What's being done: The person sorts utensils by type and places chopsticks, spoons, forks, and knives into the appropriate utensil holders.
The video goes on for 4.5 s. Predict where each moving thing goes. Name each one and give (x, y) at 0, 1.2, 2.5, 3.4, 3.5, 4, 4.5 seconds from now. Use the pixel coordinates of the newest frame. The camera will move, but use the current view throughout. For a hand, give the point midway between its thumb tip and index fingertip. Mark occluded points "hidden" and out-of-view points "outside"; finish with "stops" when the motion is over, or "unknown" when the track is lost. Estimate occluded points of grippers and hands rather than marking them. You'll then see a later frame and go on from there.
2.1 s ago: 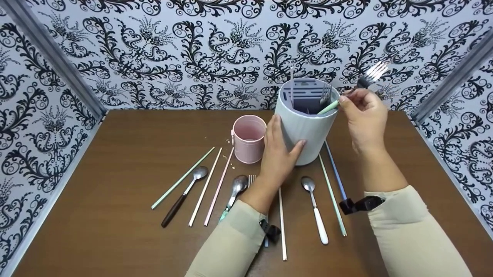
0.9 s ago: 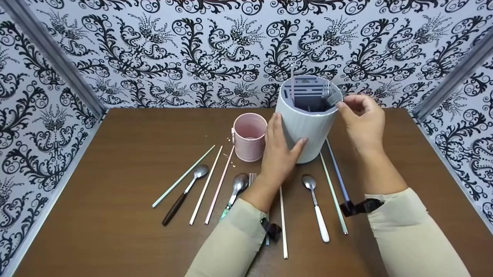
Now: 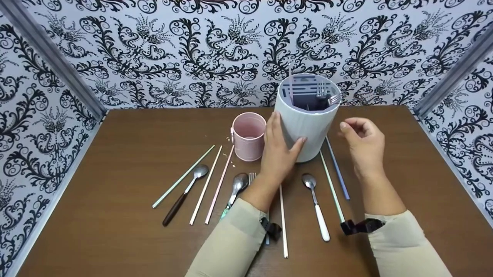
blue chopstick: (337, 168) (337, 168) (337, 168) (341, 166) (342, 164) (341, 157) (342, 148)
right hand: (344, 125) (339, 150) (338, 168) (342, 170) (343, 168) (343, 162) (343, 153)

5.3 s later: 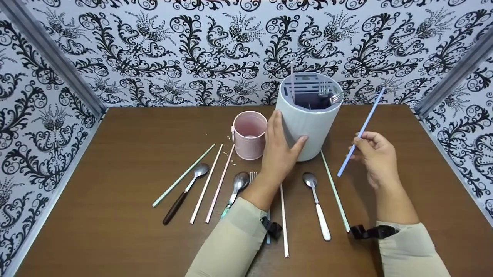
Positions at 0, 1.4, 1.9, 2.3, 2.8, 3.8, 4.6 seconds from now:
blue chopstick: (360, 134) (375, 66) (365, 58) (333, 67) (315, 72) (296, 90) (296, 90)
right hand: (356, 139) (355, 82) (343, 75) (318, 88) (309, 95) (307, 98) (319, 105)

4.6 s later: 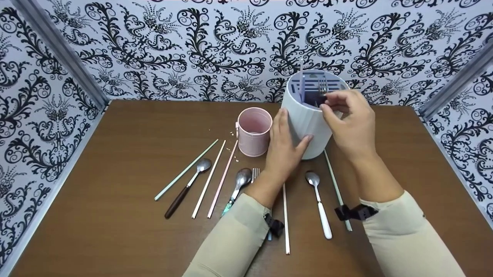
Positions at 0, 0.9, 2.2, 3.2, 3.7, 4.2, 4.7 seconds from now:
mint green chopstick: (337, 189) (337, 189) (337, 189) (337, 189) (337, 188) (342, 181) (343, 176)
right hand: (326, 104) (336, 139) (332, 176) (334, 182) (335, 183) (340, 174) (341, 167)

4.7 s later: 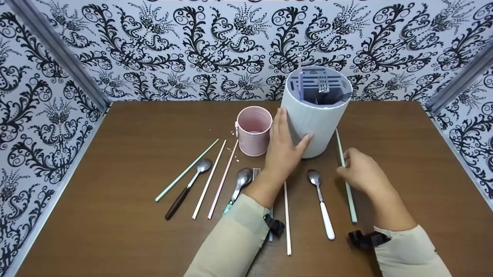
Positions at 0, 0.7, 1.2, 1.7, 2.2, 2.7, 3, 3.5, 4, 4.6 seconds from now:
mint green chopstick: (345, 175) (348, 165) (356, 148) (358, 131) (380, 82) (393, 59) (362, 64) (335, 68) (321, 72) (305, 77)
right hand: (344, 165) (348, 156) (358, 142) (359, 127) (377, 84) (387, 62) (357, 67) (331, 79) (319, 87) (318, 87)

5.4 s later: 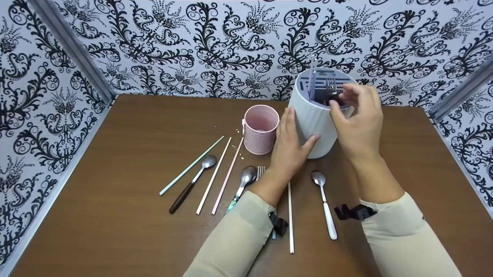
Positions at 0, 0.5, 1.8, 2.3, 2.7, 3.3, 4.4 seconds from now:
right hand: (339, 96) (350, 116) (335, 149) (330, 167) (327, 190) (322, 198) (329, 196)

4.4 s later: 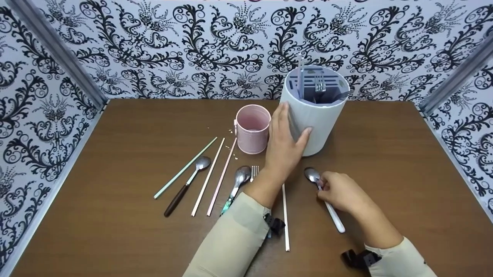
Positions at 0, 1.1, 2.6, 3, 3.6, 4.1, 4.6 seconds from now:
spoon with white handle: (326, 200) (327, 197) (303, 167) (290, 143) (280, 120) (272, 116) (265, 124)
left hand: (300, 117) (257, 115) (256, 122) stops
right hand: (322, 193) (321, 191) (302, 165) (292, 143) (282, 117) (275, 113) (267, 124)

